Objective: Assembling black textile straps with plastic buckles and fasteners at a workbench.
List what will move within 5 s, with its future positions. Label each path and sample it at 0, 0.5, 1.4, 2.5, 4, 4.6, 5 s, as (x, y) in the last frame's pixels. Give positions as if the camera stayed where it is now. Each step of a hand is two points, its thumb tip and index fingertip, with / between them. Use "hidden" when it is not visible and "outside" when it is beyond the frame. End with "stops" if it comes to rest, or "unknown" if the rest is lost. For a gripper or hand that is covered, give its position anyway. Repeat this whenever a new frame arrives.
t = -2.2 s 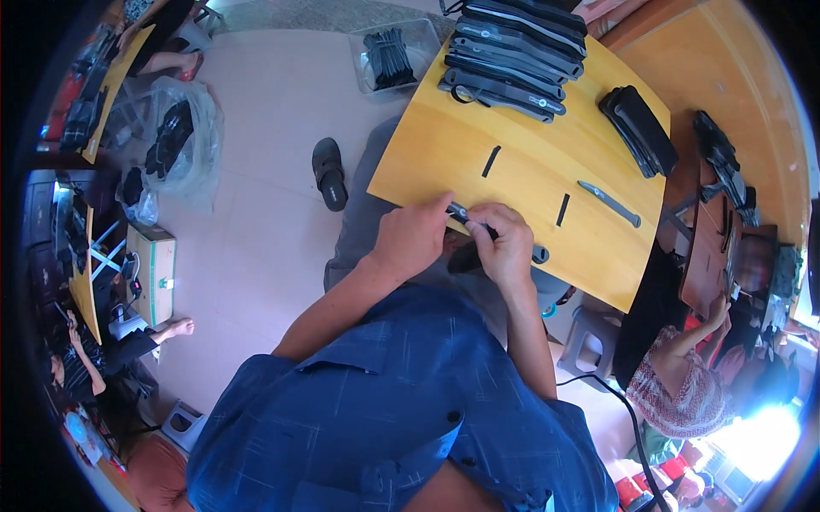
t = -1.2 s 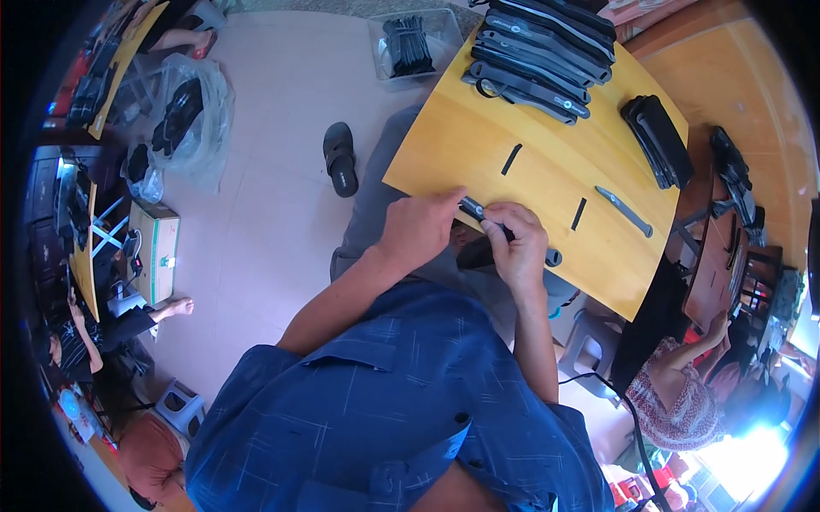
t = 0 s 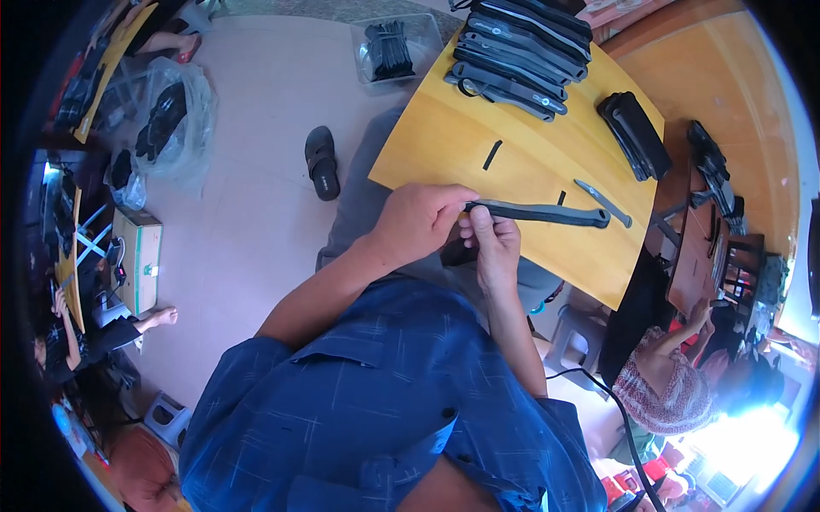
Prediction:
grey strap with white logo: (538, 212) (538, 202) (506, 182) (483, 186) (545, 207) (510, 197) (509, 199)
black hook-and-loop strap: hidden hidden hidden hidden hidden (468, 254) (458, 275)
small metal blade tool: hidden hidden hidden hidden (397, 24) (420, 191) (434, 291)
left hand: (455, 203)/(469, 199) (458, 212)/(470, 210) (469, 275)/(456, 254) (469, 294)/(452, 274) (396, 34)/(362, 38) (446, 301)/(402, 272) (435, 307)/(393, 282)
right hand: (476, 206)/(468, 210) (471, 221)/(466, 211) (468, 257)/(449, 251) (472, 266)/(438, 260) (491, 259)/(474, 261) (473, 185)/(445, 180) (481, 205)/(469, 189)

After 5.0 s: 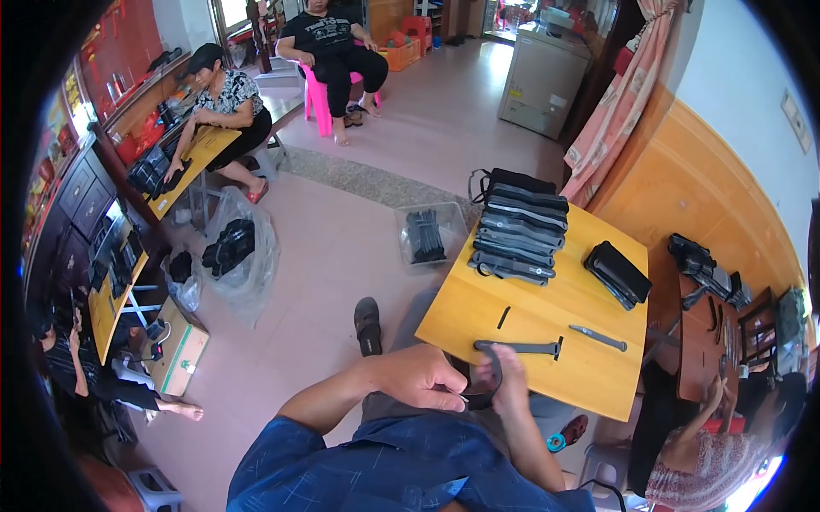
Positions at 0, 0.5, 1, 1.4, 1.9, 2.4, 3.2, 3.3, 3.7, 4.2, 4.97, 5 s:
grey strap with white logo: (519, 347) (519, 345) (519, 345) (519, 345) (519, 345) (515, 347) (496, 356) stops
black hook-and-loop strap: (479, 396) (497, 371) (602, 309) stops
small metal blade tool: (461, 397) hidden hidden hidden hidden (466, 353) hidden hidden hidden hidden hidden hidden
left hand: (462, 407)/(433, 392) (485, 369)/(466, 364) (475, 358)/(457, 362) (462, 365)/(447, 368) (463, 366)/(450, 369) (464, 355)/(462, 356) (466, 352)/(464, 350) (470, 352)/(467, 350) (471, 354)/(468, 351) (471, 355)/(469, 352) (473, 355)/(477, 348) (473, 355)/(477, 348)
right hand: (498, 353)/(489, 344) (505, 379)/(500, 380) (606, 309)/(606, 306) (596, 311)/(597, 308) (604, 316)/(604, 307) (504, 352)/(505, 339) (488, 354)/(487, 348) stops

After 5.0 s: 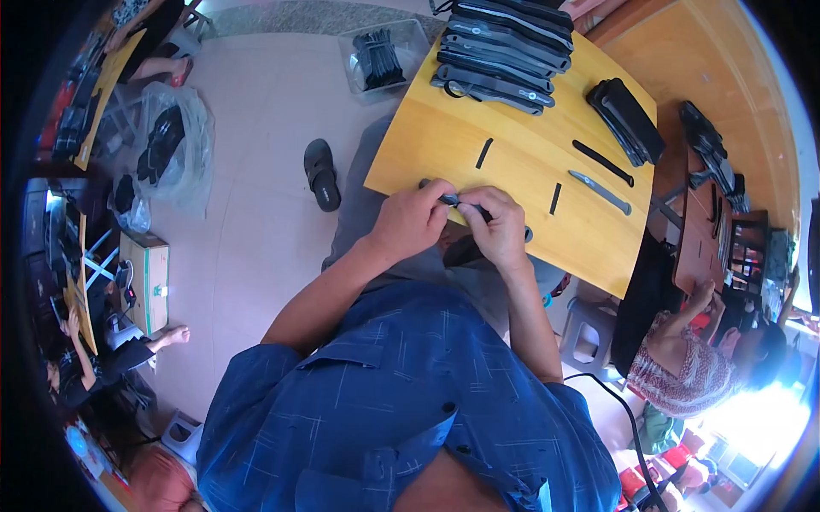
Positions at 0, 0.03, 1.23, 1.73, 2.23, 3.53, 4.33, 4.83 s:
grey strap with white logo: (477, 209) (476, 209) (478, 215) (479, 215) (477, 214) (524, 203) (465, 213) (463, 269)
left hand: (444, 206)/(448, 195) (445, 206)/(448, 195) (436, 202)/(436, 185) (427, 197)/(428, 180) (421, 188)/(429, 186) (443, 221)/(453, 219) (429, 265)/(411, 255) (243, 102)/(227, 112)
right hand: (464, 207)/(464, 201) (464, 207)/(464, 200) (464, 210)/(463, 205) (464, 211)/(464, 205) (464, 210)/(463, 205) (456, 238)/(451, 234) (454, 298)/(453, 305) (491, 313)/(493, 316)

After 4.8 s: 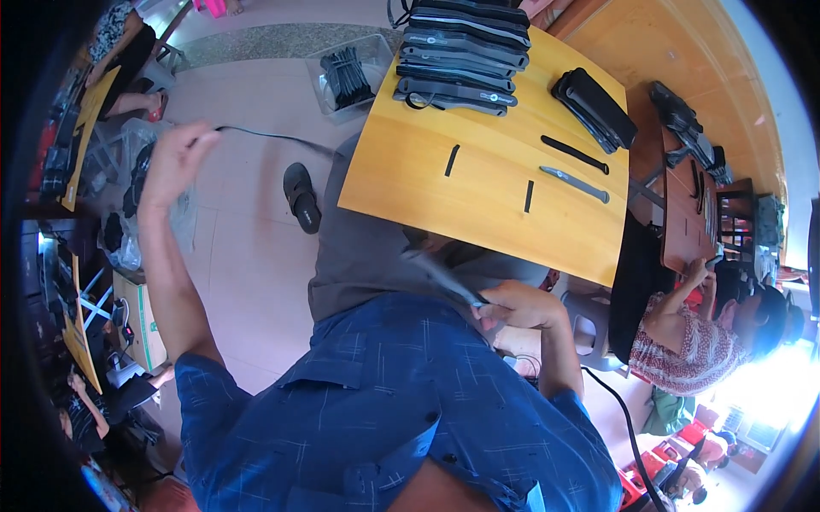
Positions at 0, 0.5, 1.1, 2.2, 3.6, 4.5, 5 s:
grey strap with white logo: (445, 276) (484, 207) stops
black hook-and-loop strap: (275, 136) (266, 126) (530, 247) (574, 217) stops
small metal blade tool: hidden hidden (483, 274) (454, 262) hidden (418, 238) hidden
left hand: (214, 137)/(200, 148) (255, 155)/(245, 179) (481, 286)/(460, 282) (459, 273)/(446, 274) (433, 256)/(420, 260) (425, 256)/(413, 256) (446, 251)/(437, 219)
right hand: (477, 317)/(480, 319) (453, 238)/(429, 252) (521, 245)/(494, 246) (568, 204)/(585, 186) (585, 136)/(585, 141) (601, 109)/(620, 87) (570, 228)/(575, 212)

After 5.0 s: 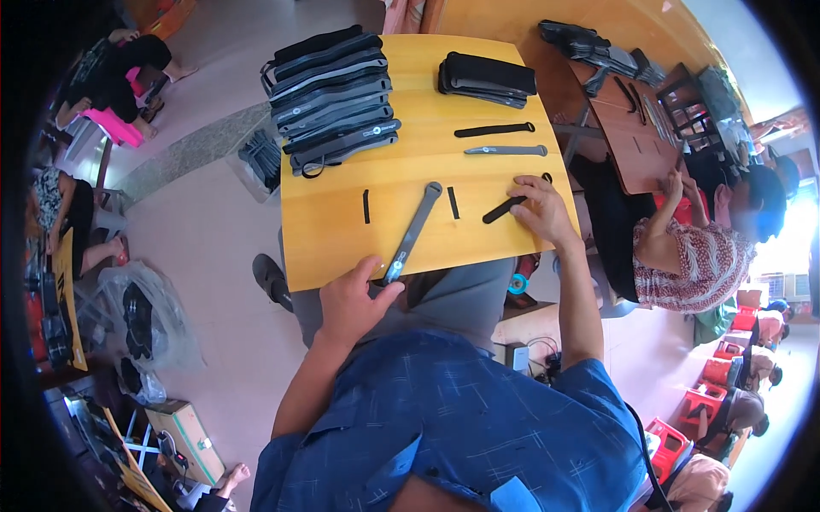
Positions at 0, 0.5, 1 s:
grey strap with white logo: (413, 233) (415, 234) (398, 260)
black hook-and-loop strap: (516, 200) (517, 179) (508, 184)
left hand: (400, 289)/(379, 265) (392, 273)/(380, 264) (366, 280)/(355, 269)
right hand: (517, 209)/(515, 192) (497, 187)/(497, 170) (391, 272)/(387, 260)

